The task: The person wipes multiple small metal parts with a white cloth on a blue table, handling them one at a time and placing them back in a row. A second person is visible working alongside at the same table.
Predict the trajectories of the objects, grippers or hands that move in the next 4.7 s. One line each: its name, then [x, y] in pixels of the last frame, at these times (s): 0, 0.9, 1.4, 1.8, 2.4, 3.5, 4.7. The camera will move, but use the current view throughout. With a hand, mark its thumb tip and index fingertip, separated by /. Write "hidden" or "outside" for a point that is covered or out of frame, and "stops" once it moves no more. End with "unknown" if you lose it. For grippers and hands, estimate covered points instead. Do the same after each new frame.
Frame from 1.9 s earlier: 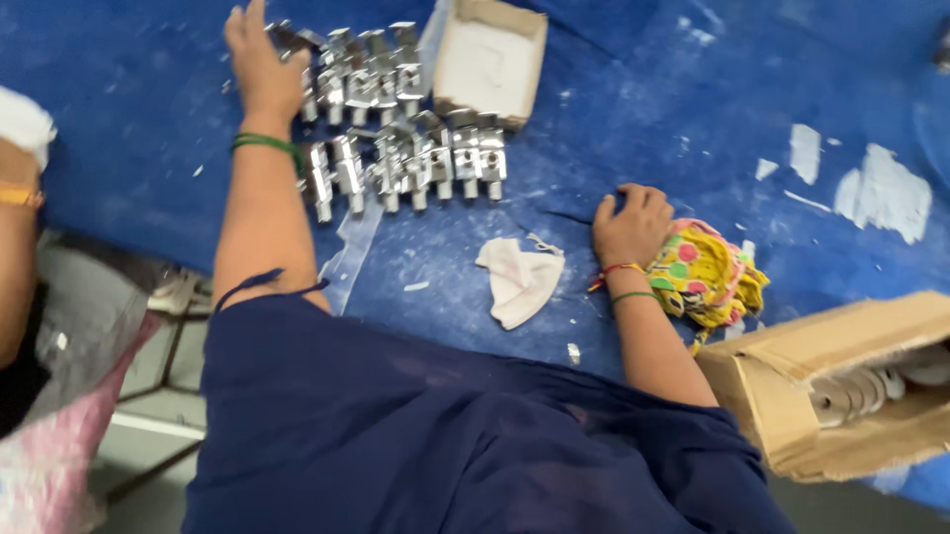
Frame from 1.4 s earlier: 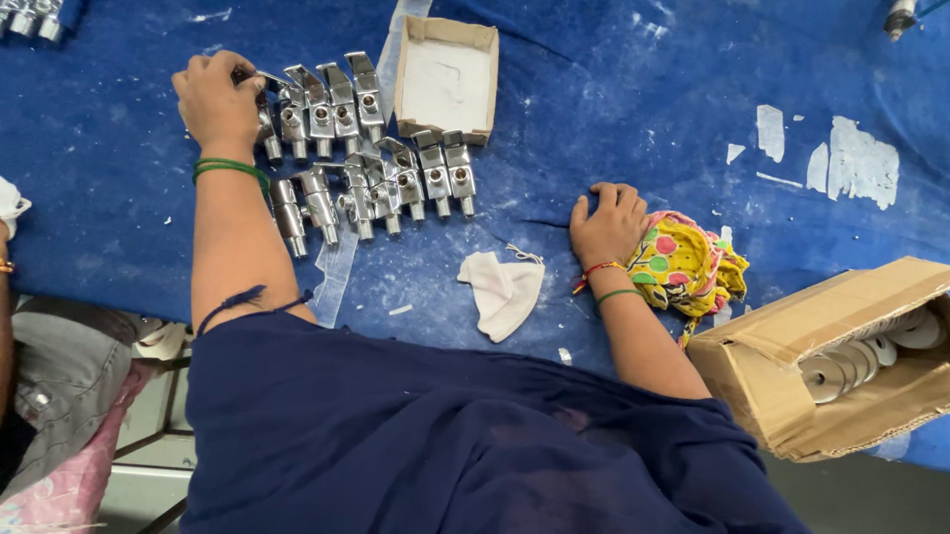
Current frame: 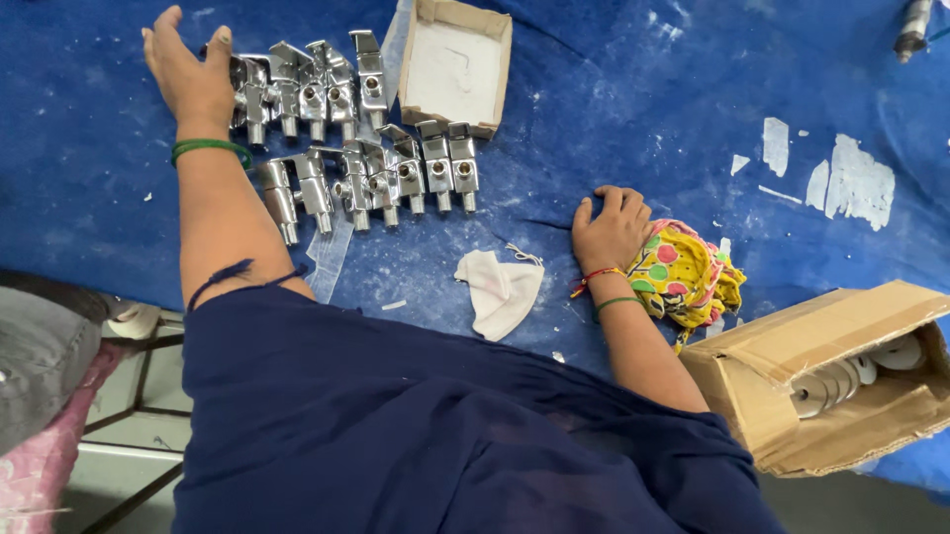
chrome tap with lever handle: [232, 83] [207, 115] stops
chrome tap with lever handle: [278, 197] [278, 197] [278, 197] [278, 197] [278, 197] [275, 163] [280, 144]
left hand: [226, 36]/[177, 12] [157, 77]/[124, 50] [408, 342]/[403, 327] [402, 334]/[397, 323] [300, 229]/[279, 205] [300, 183]/[297, 168] [315, 185]/[307, 162]
right hand: [586, 201]/[600, 191] [588, 194]/[602, 186] [598, 188]/[617, 168] [588, 292]/[603, 274] [528, 300]/[541, 280] [548, 295]/[557, 278] [533, 305]/[541, 289]

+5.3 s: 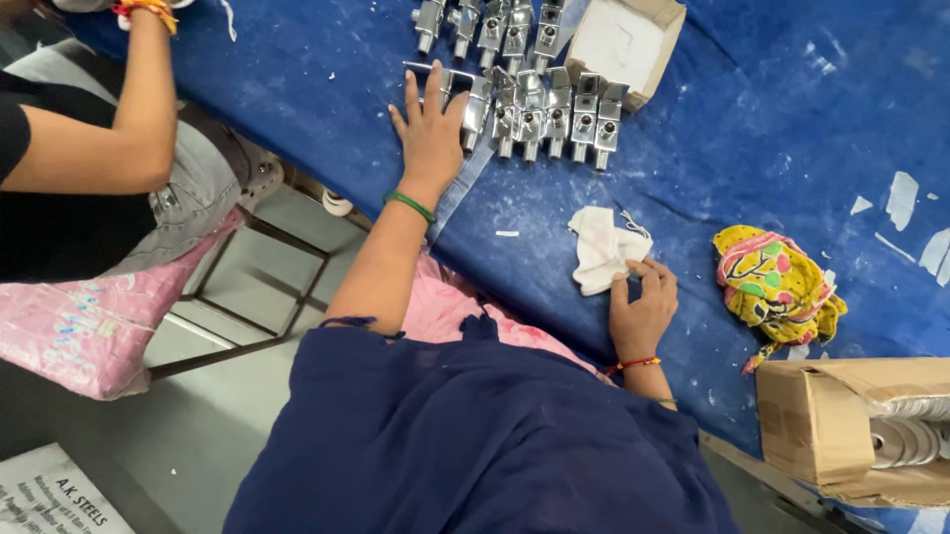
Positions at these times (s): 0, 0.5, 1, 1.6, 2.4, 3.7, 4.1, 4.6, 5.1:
chrome tap with lever handle: [438, 86] [438, 86] [436, 81] [433, 80] [452, 71] [445, 80] stops
left hand: [450, 129]/[464, 102] [456, 106]/[458, 105] [486, 116]/[486, 101] [480, 110]/[483, 86] [483, 107]/[495, 103] [456, 62]/[437, 67] [442, 83]/[432, 77] [485, 159]/[448, 89] [480, 153]/[454, 91]

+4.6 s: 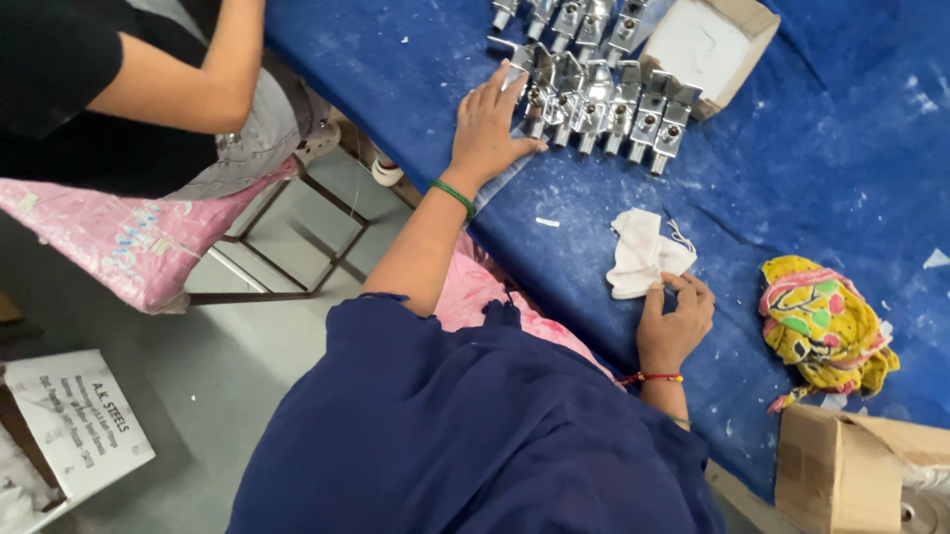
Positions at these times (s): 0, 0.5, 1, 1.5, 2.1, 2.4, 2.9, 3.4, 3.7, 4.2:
left hand: [545, 150]/[522, 72] [542, 143]/[528, 76] [545, 140]/[529, 77] [500, 94]/[471, 64] [498, 89]/[461, 61] [495, 91]/[460, 64] [512, 133]/[463, 86] [514, 142]/[473, 93] [510, 153]/[474, 102] [514, 154]/[486, 101]
right hand: [655, 283]/[665, 275] [653, 284]/[662, 276] [655, 286]/[664, 277] [653, 301]/[662, 295] [654, 297]/[662, 296] [659, 294]/[666, 293] [655, 289]/[663, 282] [662, 289]/[669, 283] [826, 312]/[796, 291] [875, 333]/[934, 342]

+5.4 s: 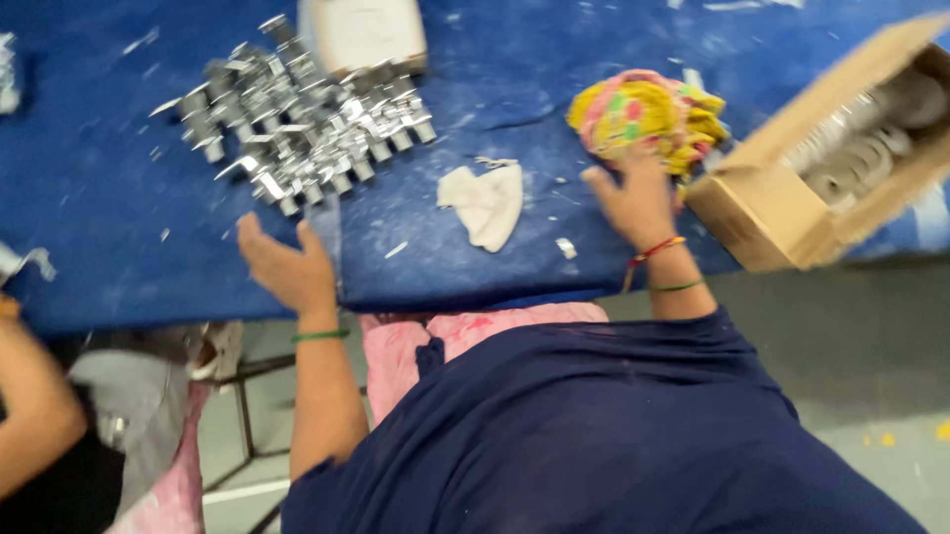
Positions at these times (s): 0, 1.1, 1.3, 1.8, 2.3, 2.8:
small white cloth: [484, 202] [484, 202] [482, 204] [524, 21] [535, 33] [535, 33]
yellow patterned cloth bundle: [647, 119] [680, 46] [684, 36] stops
left hand: [304, 227]/[250, 218] [295, 224]/[240, 219] [293, 224]/[240, 217] [284, 225]/[236, 215] [279, 234]/[233, 227] [283, 223]/[242, 213]

